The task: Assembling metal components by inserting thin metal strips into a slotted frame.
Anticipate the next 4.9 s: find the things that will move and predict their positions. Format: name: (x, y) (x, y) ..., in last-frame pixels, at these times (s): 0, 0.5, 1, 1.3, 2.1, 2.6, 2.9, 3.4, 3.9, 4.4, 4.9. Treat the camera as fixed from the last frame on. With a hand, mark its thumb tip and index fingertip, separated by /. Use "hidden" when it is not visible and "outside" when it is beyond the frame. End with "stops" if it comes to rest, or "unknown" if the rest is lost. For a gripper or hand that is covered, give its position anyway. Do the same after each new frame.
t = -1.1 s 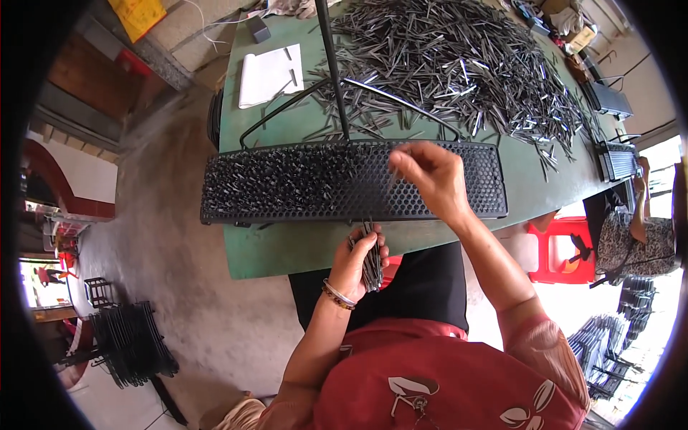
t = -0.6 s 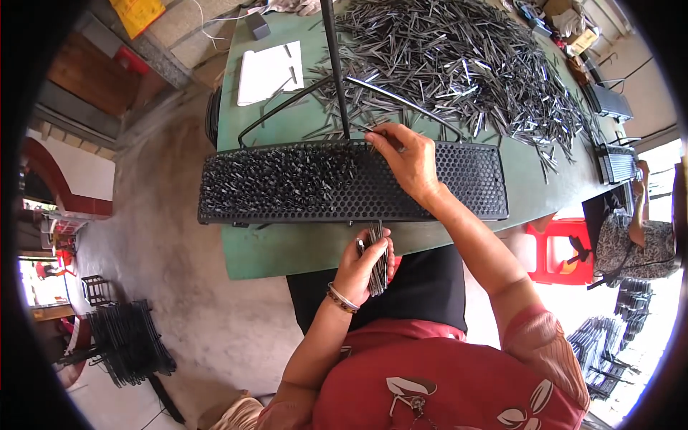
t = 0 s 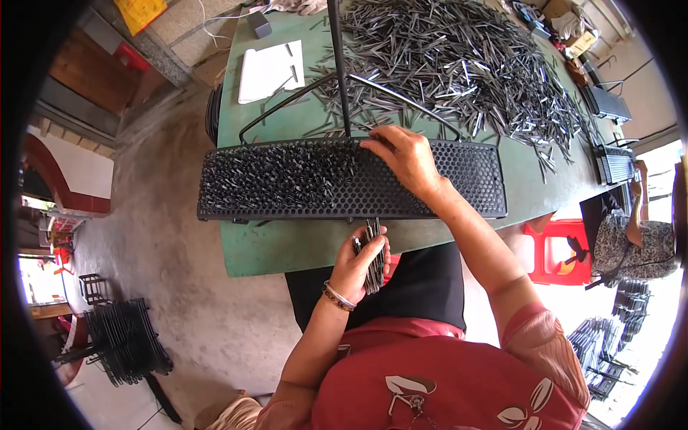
small pinch of metal strips: hidden hidden hidden (371, 224) (391, 152) (376, 127) hidden hidden hidden hidden hidden
right hand: (368, 146)/(375, 134) (365, 147)/(370, 137) (374, 145)/(377, 136) (379, 210)/(381, 208) (397, 129)/(393, 128) (381, 135)/(380, 121) (378, 143)/(378, 132) (371, 169)/(382, 162) (366, 152)/(366, 137) (369, 197)/(369, 188) (377, 203)/(379, 206)

